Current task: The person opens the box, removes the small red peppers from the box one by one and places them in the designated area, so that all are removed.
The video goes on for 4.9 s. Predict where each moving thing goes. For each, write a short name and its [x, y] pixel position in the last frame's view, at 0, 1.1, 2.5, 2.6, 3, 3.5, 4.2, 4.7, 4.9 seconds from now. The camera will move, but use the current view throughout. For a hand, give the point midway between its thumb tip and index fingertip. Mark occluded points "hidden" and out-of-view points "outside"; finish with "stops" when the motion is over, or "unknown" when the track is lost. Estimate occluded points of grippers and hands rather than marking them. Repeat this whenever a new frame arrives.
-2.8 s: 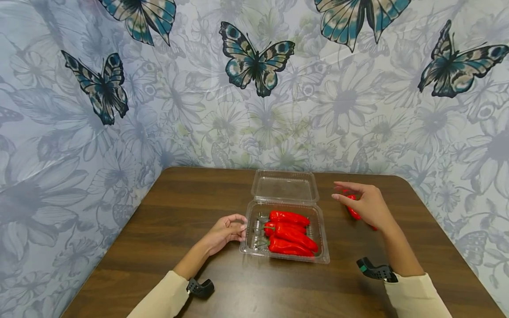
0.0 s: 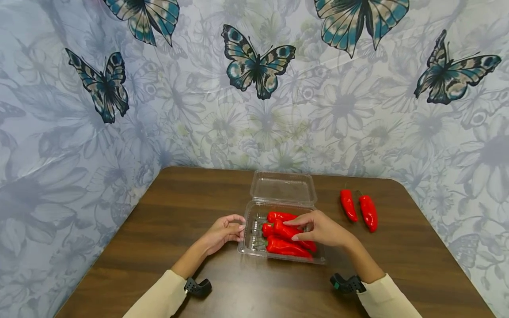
small red pepper: [294, 234] [319, 219] [379, 205] [382, 206] [390, 205] [393, 206] [395, 210] [394, 213] [393, 214]
right hand: [290, 235] [319, 217] [381, 201] [383, 201] [393, 199] [398, 199] [397, 204] [395, 207] [394, 207]

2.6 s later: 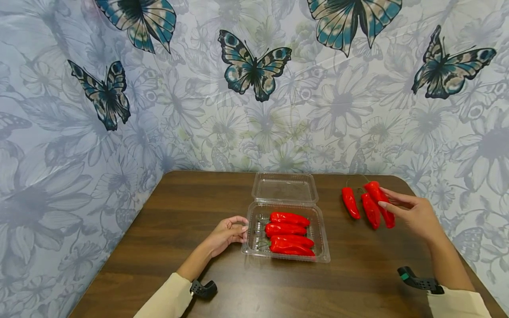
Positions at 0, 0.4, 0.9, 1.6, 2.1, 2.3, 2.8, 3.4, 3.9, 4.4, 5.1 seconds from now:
small red pepper: [382, 202] [390, 202] [394, 202] [395, 207] [395, 209] [394, 211] [392, 213] [391, 213] [389, 212] stops
right hand: [384, 198] [393, 196] [399, 196] [398, 200] [396, 204] [395, 204] [391, 205] [393, 206] [392, 207] [397, 198] [386, 184]

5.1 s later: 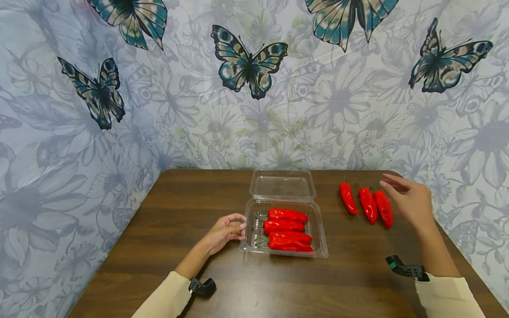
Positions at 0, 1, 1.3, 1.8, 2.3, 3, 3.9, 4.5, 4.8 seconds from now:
right hand: [385, 180] [335, 199] [325, 209] [303, 231] [292, 241] [289, 246] stops

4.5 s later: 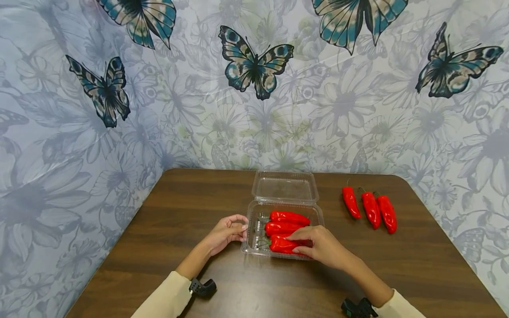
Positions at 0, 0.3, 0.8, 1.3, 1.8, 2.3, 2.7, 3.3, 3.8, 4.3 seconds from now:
long red pepper: [290, 246] [290, 247] [290, 245] [293, 242] [297, 233] [309, 221] [321, 222] [345, 228] [361, 240] [371, 249]
right hand: [290, 248] [291, 247] [291, 242] [294, 237] [298, 230] [312, 217] [325, 216] [349, 223] [366, 234] [375, 243]

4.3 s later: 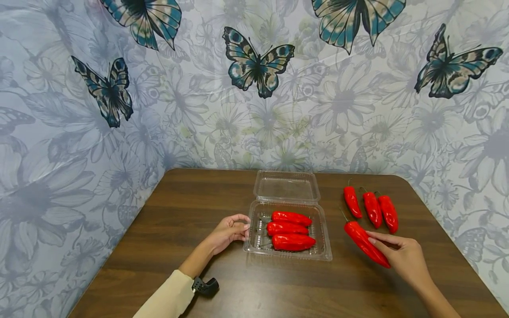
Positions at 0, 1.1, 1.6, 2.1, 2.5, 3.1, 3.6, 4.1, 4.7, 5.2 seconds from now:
right hand: [370, 239] [367, 238] [369, 238] [362, 222] [338, 220] [308, 225] [294, 231] [287, 233] [289, 236] [290, 238]

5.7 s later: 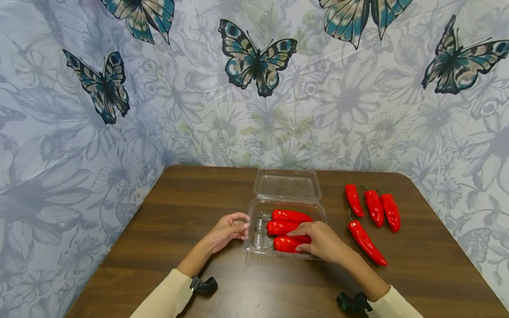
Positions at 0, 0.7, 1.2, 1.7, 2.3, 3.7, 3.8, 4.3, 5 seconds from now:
plump red pepper: [294, 244] [293, 241] [293, 240] [295, 236] [297, 233] [302, 221] [303, 219] [306, 215] [319, 214]
right hand: [292, 245] [290, 242] [290, 240] [291, 234] [292, 230] [299, 216] [301, 215] [305, 210] [319, 207]

